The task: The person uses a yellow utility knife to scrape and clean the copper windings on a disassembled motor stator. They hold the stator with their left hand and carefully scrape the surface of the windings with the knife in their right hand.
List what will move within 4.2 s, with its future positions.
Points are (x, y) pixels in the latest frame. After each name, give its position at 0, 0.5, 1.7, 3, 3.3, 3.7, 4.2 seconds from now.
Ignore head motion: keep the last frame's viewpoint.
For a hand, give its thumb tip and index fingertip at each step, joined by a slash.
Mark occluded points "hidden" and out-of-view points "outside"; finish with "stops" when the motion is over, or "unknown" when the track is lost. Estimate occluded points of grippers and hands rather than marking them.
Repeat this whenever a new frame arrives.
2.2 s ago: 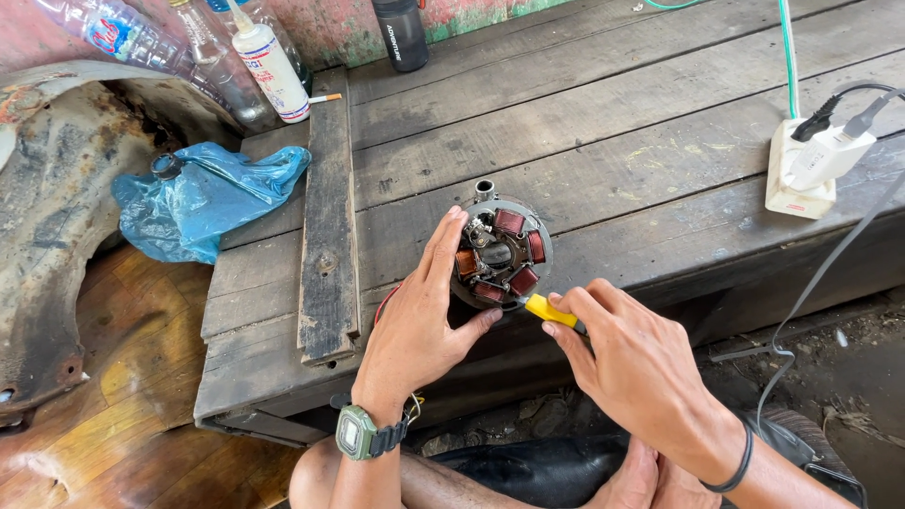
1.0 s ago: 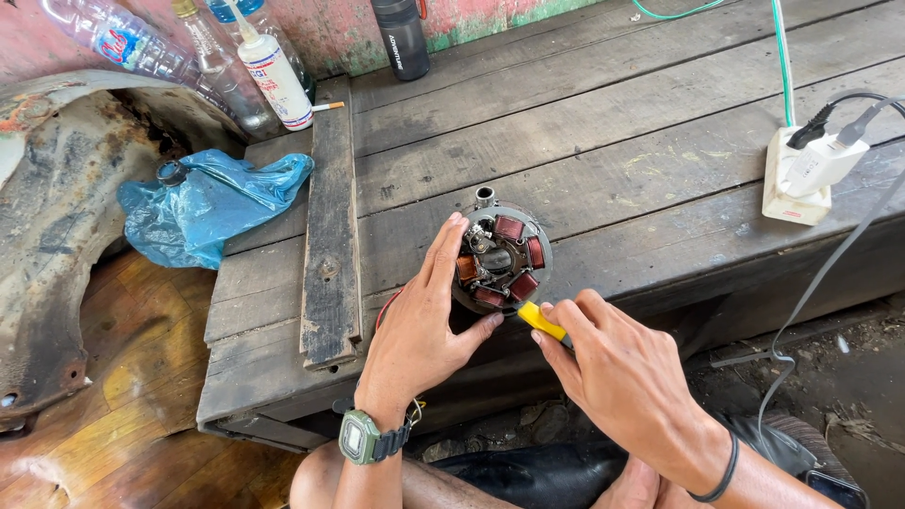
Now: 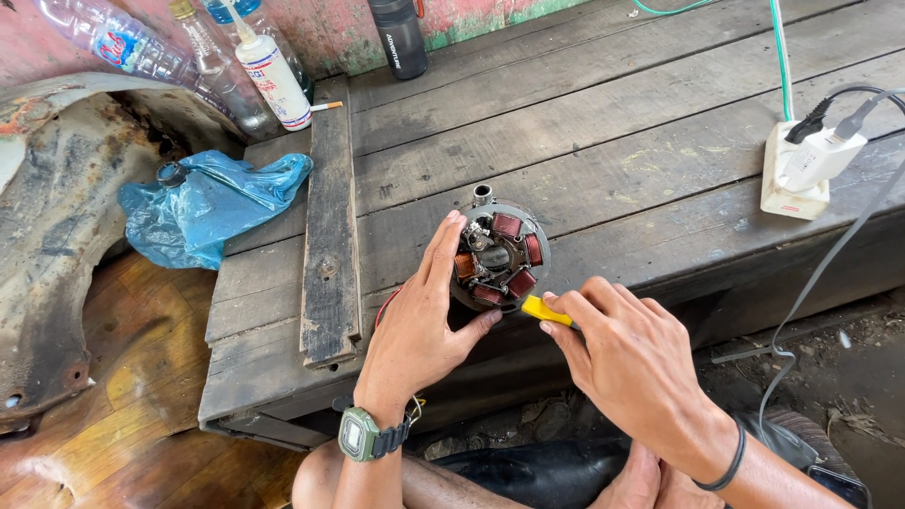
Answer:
yellow utility knife: (549, 312) (547, 315) (545, 320) (559, 317) (570, 309) (561, 319) (562, 327)
right hand: (547, 324)/(553, 308) (546, 328)/(553, 311) (542, 332)/(552, 317) (555, 330)/(564, 310) (565, 321)/(581, 309) (556, 332)/(572, 319) (555, 342)/(577, 331)

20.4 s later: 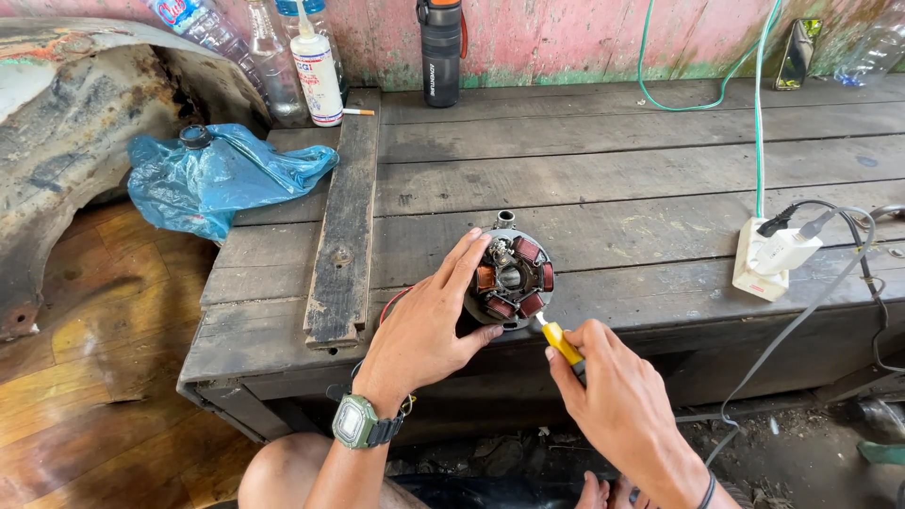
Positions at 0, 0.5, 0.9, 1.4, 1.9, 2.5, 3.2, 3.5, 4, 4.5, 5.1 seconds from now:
yellow utility knife: (563, 345) (561, 347) (553, 357) (556, 353) (560, 350) (571, 339) (564, 345) (563, 347) (597, 358) stops
right hand: (553, 353)/(577, 354) (550, 357)/(573, 358) (542, 368)/(566, 368) (545, 363)/(569, 363) (548, 359)/(574, 360) (562, 347)/(585, 346) (554, 355)/(578, 353) (553, 356)/(576, 356) (604, 346)/(603, 378) (597, 345)/(593, 383) (599, 353)/(598, 386)

